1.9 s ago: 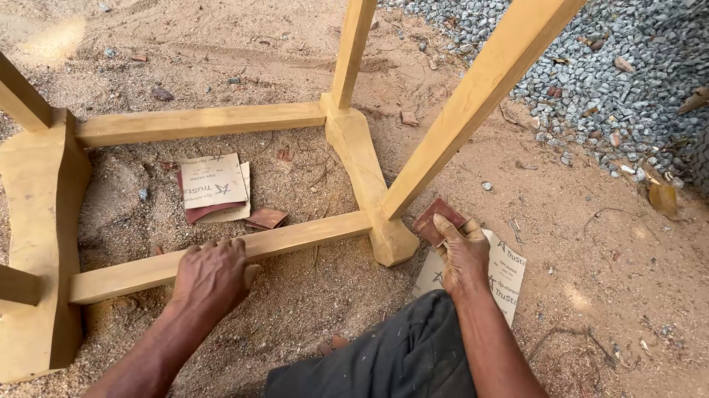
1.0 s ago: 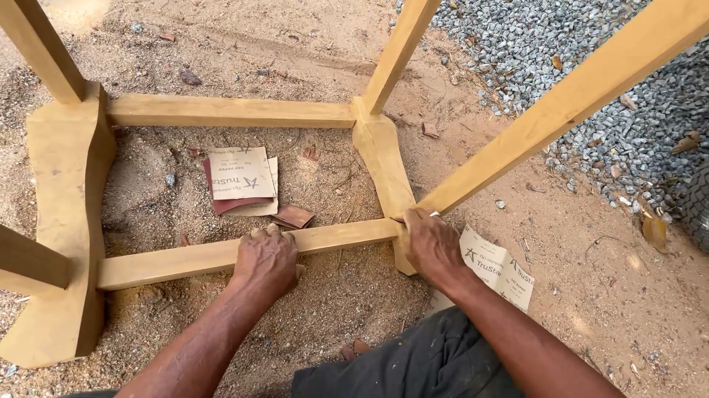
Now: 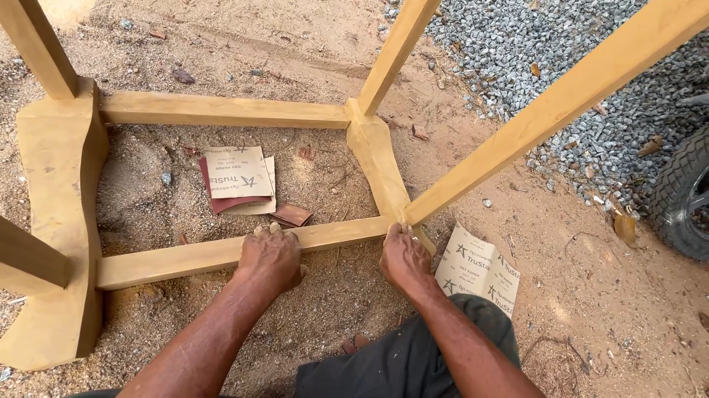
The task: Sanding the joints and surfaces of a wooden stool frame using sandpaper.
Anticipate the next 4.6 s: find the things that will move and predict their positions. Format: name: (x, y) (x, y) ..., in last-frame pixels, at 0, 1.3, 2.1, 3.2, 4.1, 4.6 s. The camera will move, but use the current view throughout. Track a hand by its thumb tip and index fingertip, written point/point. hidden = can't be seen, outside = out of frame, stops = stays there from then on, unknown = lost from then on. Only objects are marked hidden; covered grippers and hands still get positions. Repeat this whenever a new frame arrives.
folded reddish-brown sandpaper piece: hidden hidden (496, 269) (450, 131) (479, 155) (297, 89)
left hand: (303, 273)/(280, 246) (306, 273)/(282, 252) (303, 266)/(283, 242) (258, 275)/(236, 258) unknown
right hand: (396, 248)/(397, 236) (418, 261)/(417, 241) (391, 217)/(398, 212) (445, 259)/(441, 259) (456, 174)/(434, 142) (298, 78)/(284, 72)

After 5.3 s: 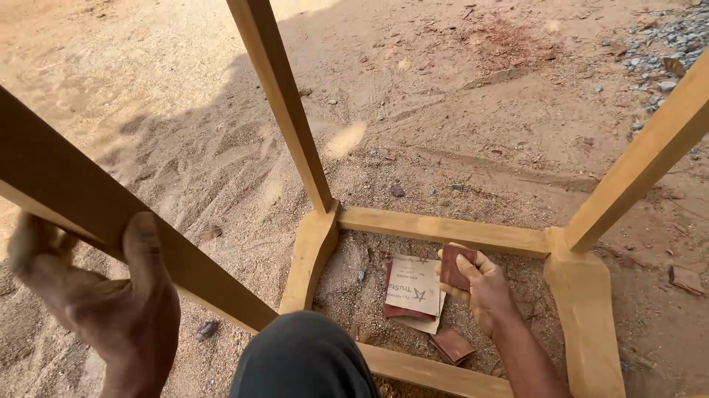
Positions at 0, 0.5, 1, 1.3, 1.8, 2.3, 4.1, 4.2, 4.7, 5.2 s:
folded reddish-brown sandpaper piece: (456, 266) (492, 284) (503, 305) (513, 303) (573, 340) (523, 339) (525, 362) (524, 342) (519, 236) (564, 273)
left hand: (147, 215)/(59, 204) (380, 249)/(374, 239) (363, 239)/(349, 219) (404, 249)/(395, 219) (441, 252)/(436, 238) (395, 225)/(359, 210) (436, 253)/(426, 215) (422, 248)/(406, 208) (410, 252)/(377, 223) (400, 253)/(372, 214)
right hand: (460, 257)/(452, 253) (496, 277)/(487, 269) (507, 302)/(499, 294) (514, 299)/(507, 293) (573, 337)/(563, 324) (526, 332)/(525, 329) (527, 358)/(526, 351) (528, 335)/(523, 329) (521, 239)/(527, 238) (515, 257)/(516, 241)

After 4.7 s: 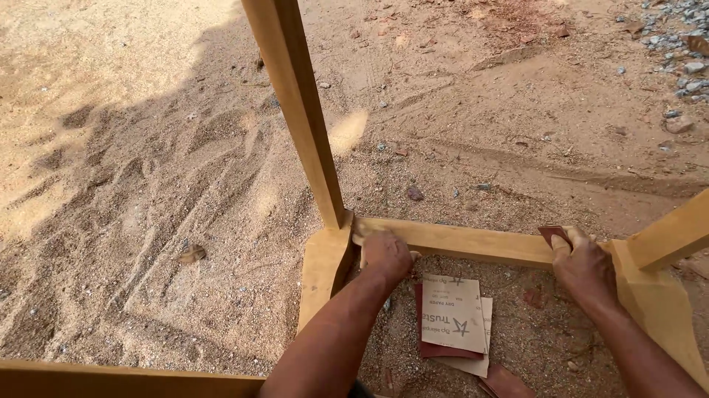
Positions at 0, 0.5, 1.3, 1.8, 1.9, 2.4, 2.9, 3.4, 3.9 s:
folded reddish-brown sandpaper piece: (553, 235) (598, 273) (371, 204) (379, 196) (367, 210) (361, 225) (363, 235) (372, 204) (350, 215)
left hand: (423, 253)/(383, 220) (415, 259)/(379, 213) (319, 221)/(314, 237) (323, 220)/(318, 236) (323, 222)/(318, 239) (318, 220)/(317, 237) stops
right hand: (557, 240)/(562, 237) (542, 255)/(540, 235) (373, 202)/(379, 203) (381, 199)/(386, 200) (369, 209)/(374, 206) (363, 223)/(368, 223) (366, 234)/(370, 235) (374, 203)/(377, 202) (361, 210)/(351, 209)

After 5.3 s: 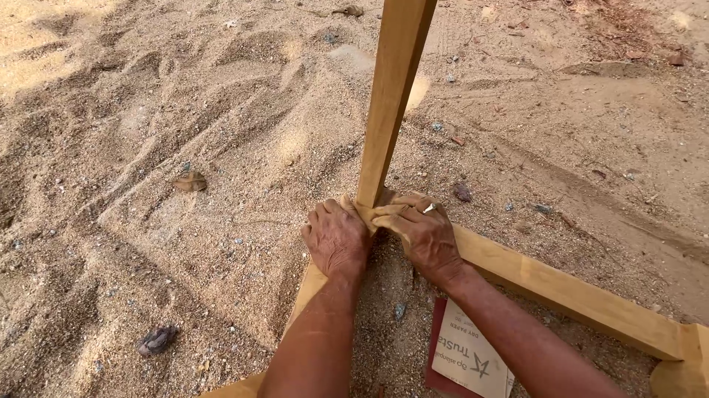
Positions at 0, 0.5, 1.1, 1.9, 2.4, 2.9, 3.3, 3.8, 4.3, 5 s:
folded reddish-brown sandpaper piece: hidden (377, 220) (378, 220) (380, 207) (377, 230) (376, 237) (381, 211) (383, 216) (381, 221) (387, 209)
left hand: (347, 201)/(340, 218) (334, 200)/(332, 215) (340, 212)/(325, 213) (337, 212)/(326, 219) (334, 213)/(322, 216) (328, 208)/(329, 220) stops
right hand: (390, 219)/(380, 222) (392, 212)/(384, 213) (384, 218)/(376, 214) (379, 211)/(377, 200) (376, 227)/(371, 218) (385, 228)/(371, 224) (387, 210)/(382, 204) (384, 217)/(381, 206) (391, 215)/(381, 205) (395, 209)/(389, 195)

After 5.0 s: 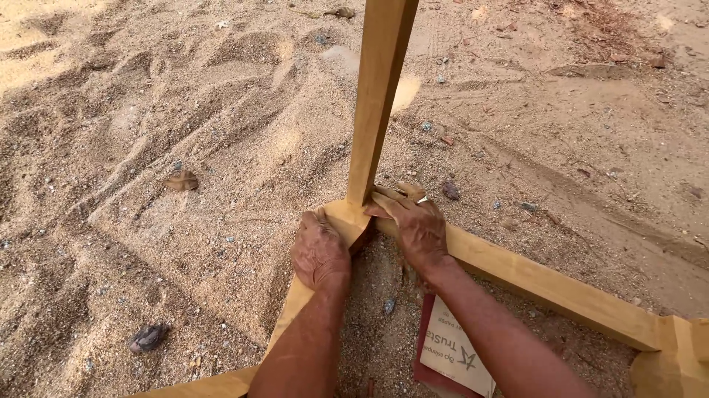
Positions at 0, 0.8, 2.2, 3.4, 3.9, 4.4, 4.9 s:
folded reddish-brown sandpaper piece: (376, 210) (365, 234) (372, 220) (370, 229) (373, 221) (365, 243) (376, 215)
right hand: (384, 210)/(377, 196) (384, 228)/(368, 218) (396, 218)/(375, 206) (386, 222)/(368, 215) (384, 214)/(374, 207) (390, 238)/(365, 225) (397, 214)/(381, 204)

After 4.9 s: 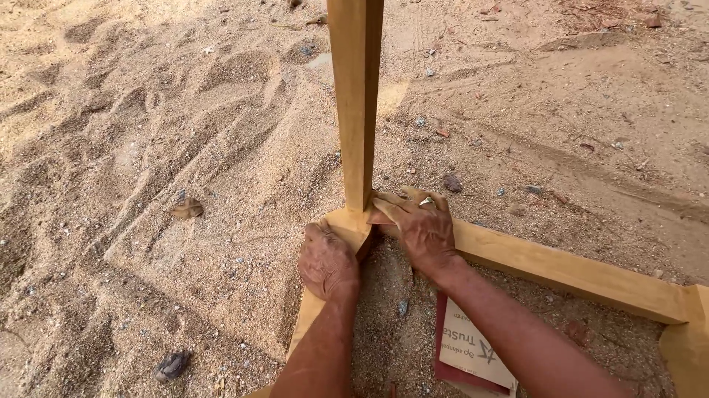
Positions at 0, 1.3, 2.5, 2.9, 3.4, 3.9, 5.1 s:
folded reddish-brown sandpaper piece: (378, 217) (375, 205) (383, 197) (378, 210) (411, 201) (401, 213) (372, 215)
right hand: (398, 213)/(382, 205) (371, 221)/(384, 200) (382, 206)/(398, 205) (376, 219)/(391, 216) (415, 203)/(413, 195) (403, 214)/(407, 205) (373, 224)/(381, 207)

